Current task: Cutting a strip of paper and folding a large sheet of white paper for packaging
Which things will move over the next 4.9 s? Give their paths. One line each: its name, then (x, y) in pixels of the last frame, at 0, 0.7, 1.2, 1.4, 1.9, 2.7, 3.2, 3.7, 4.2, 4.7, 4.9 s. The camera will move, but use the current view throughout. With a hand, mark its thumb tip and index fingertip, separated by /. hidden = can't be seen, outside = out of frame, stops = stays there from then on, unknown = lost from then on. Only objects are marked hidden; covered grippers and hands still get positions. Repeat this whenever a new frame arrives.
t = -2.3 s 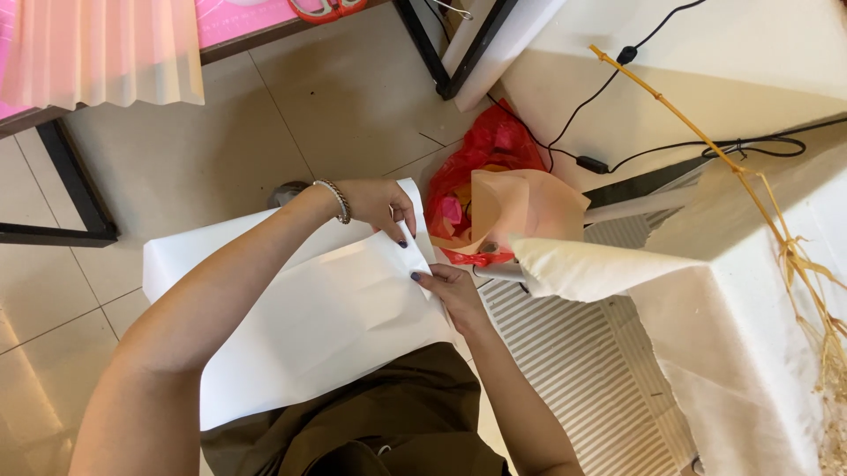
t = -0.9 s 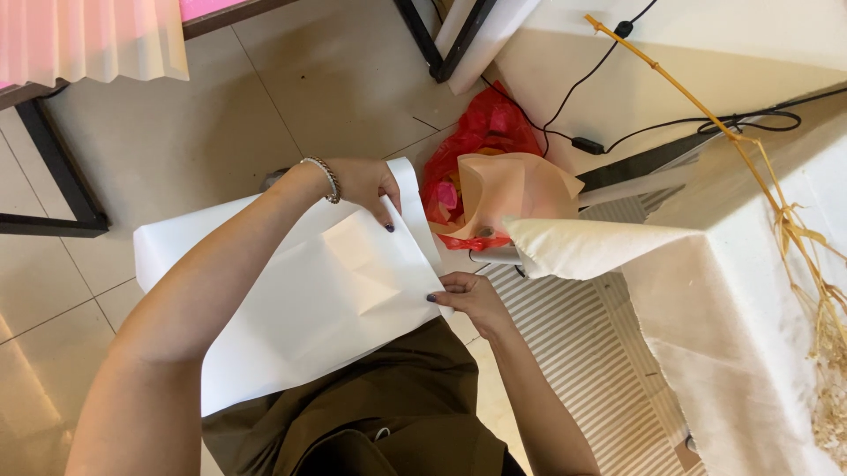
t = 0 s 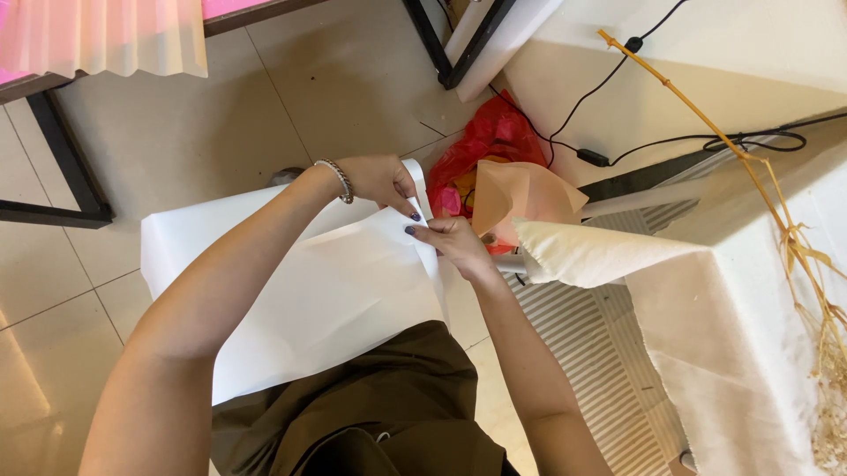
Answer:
large white paper sheet: (298, 280) (302, 279) (303, 275) (301, 275) (303, 272) (304, 265) (299, 262) stops
left hand: (408, 214)/(416, 207) (408, 208)/(413, 202) (412, 195)/(414, 193) (414, 197)/(417, 196) (410, 193)/(414, 194) (432, 192)/(426, 196) (439, 192)/(436, 193) (416, 172)/(418, 172) (460, 306)/(469, 280) (439, 293)/(471, 253) (448, 276)/(458, 259)
right hand: (416, 233)/(416, 235) (439, 280)/(439, 281) (445, 294)/(444, 295) (449, 292)/(443, 289) (454, 291)/(455, 278) (455, 301)/(457, 292) (437, 234)/(435, 230) (452, 249)/(444, 243) (454, 258)/(444, 257) (461, 292)/(447, 263) (459, 294)/(445, 269)

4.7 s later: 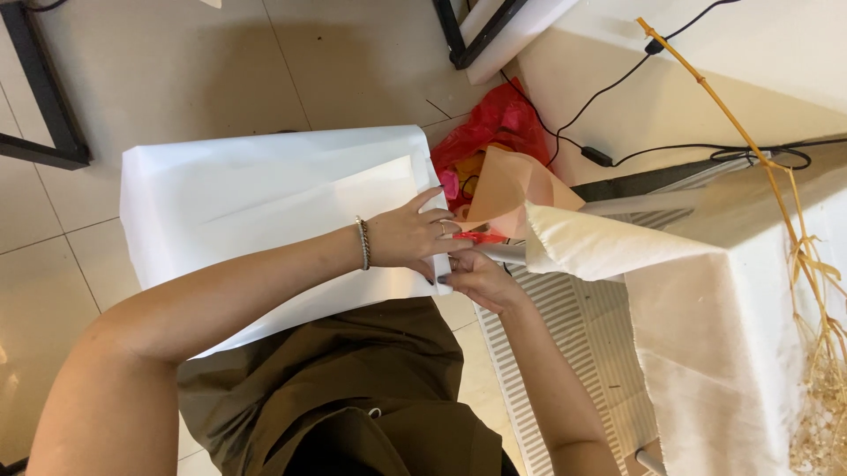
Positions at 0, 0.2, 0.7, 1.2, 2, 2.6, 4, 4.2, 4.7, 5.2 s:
left hand: (429, 279)/(466, 241) (441, 263)/(452, 247) (438, 266)/(433, 270) (437, 265)/(436, 267) (427, 262)/(446, 267) (421, 288)/(434, 285) (434, 183)/(431, 179) (430, 177)/(427, 176) (468, 164)/(464, 158) (442, 280)/(448, 276)
right hand: (449, 280)/(437, 250) (447, 283)/(435, 256) (449, 287)/(438, 270) (442, 293)/(438, 281) (443, 296)/(442, 279) (434, 315)/(443, 277) (452, 297)/(450, 291) (451, 292)/(450, 287) (445, 295)/(445, 289) (442, 301)/(444, 294)

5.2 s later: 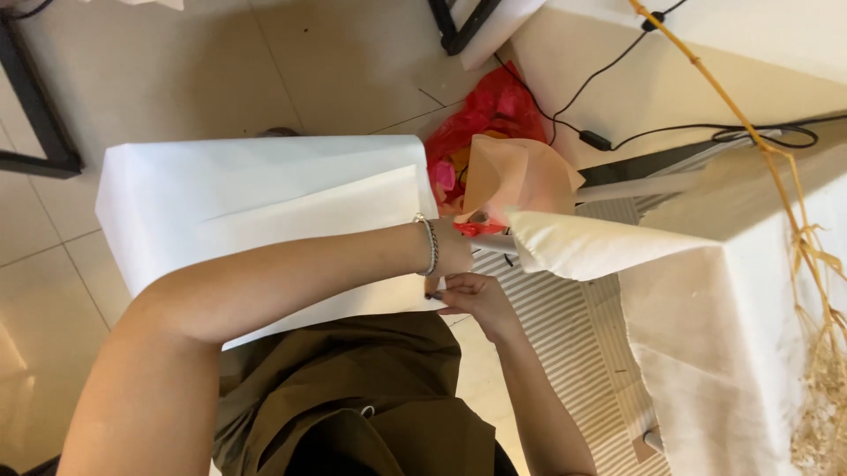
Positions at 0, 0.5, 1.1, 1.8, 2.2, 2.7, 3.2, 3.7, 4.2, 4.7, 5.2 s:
left hand: (443, 275)/(449, 270) (437, 275)/(448, 250) (435, 343)/(440, 331) (438, 293)/(438, 295) (437, 294)/(439, 299) stops
right hand: (443, 297)/(445, 289) (434, 305)/(432, 301) (438, 297)/(436, 292) (444, 282)/(446, 273) (433, 285)/(427, 280) (430, 253)/(427, 246) (431, 212)/(430, 205) (428, 185)/(429, 177) (428, 171)/(429, 164) (463, 157)/(459, 154) (435, 287)/(429, 282)

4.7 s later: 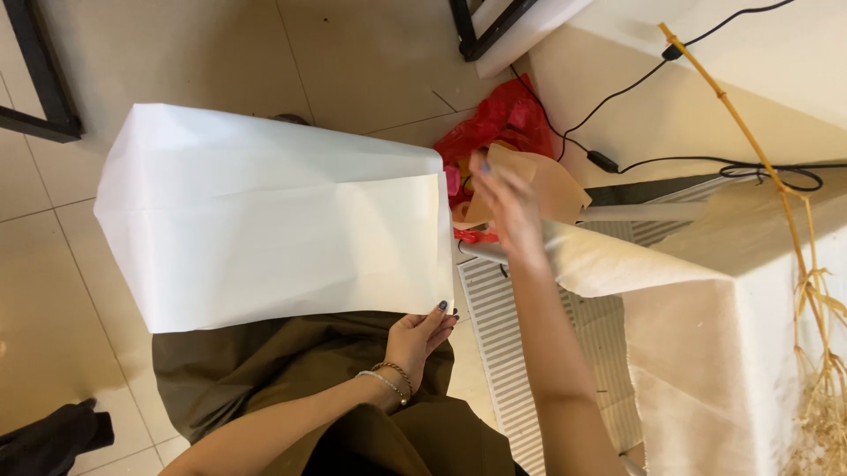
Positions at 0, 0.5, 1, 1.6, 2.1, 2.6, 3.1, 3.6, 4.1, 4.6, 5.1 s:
left hand: (442, 308)/(440, 316) (442, 305)/(440, 314) (442, 314)/(446, 322) (443, 320)/(448, 326) (442, 315)/(447, 325) (442, 314)/(447, 322) (441, 314)/(446, 321) (452, 375)/(463, 374) (427, 261)/(442, 259) (424, 264)/(431, 262) (416, 249)/(425, 246)
right hand: (483, 173)/(478, 169) (438, 298)/(432, 292) (447, 208)/(441, 202) (466, 165)/(462, 159) (448, 299)/(439, 296) (441, 185)/(435, 184) (471, 239)/(473, 230) (443, 278)/(443, 275) (437, 288)/(436, 284) (434, 296)/(430, 288) (428, 300)/(438, 283)

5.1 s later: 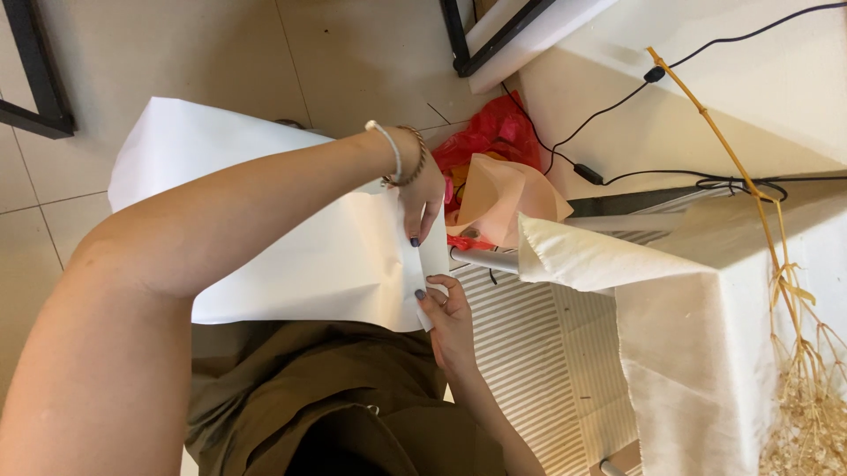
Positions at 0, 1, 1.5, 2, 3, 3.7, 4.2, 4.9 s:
large white paper sheet: (275, 222) (275, 224) (271, 218) (259, 219) (246, 223) (276, 216) (284, 217) (283, 215)
left hand: (411, 242)/(418, 239) (409, 218)/(428, 202) (367, 237)/(376, 210) (368, 265)/(302, 218) (351, 264)/(299, 215) (350, 256)/(329, 174) (357, 258)/(342, 179) (356, 254)/(358, 208)
right hand: (420, 293)/(429, 277) (422, 301)/(432, 278) (378, 318)/(385, 305) (351, 311)/(358, 303) (324, 229)/(306, 217) (353, 312)/(354, 318) (348, 312)/(353, 295) (347, 306)/(351, 301)

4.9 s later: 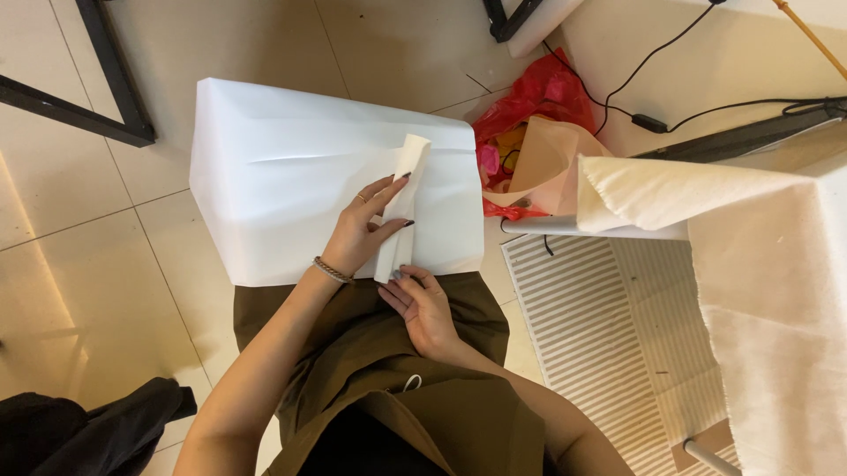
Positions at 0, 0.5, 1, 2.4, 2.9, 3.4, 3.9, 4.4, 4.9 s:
left hand: (404, 221)/(402, 174) (408, 215)/(388, 164) (405, 216)/(385, 168) (387, 254)/(405, 241) (384, 253)/(402, 241) (382, 252)/(398, 239) (383, 254)/(399, 242) (388, 269)/(399, 258) (391, 275)/(404, 270)
right hand: (399, 275)/(403, 270) (410, 268)/(404, 264) (400, 274)/(403, 267) (401, 271)/(403, 258) (401, 272)/(401, 262) (407, 265)/(402, 257) (399, 271)/(403, 261) (401, 276)/(405, 274) (396, 250)/(390, 238)

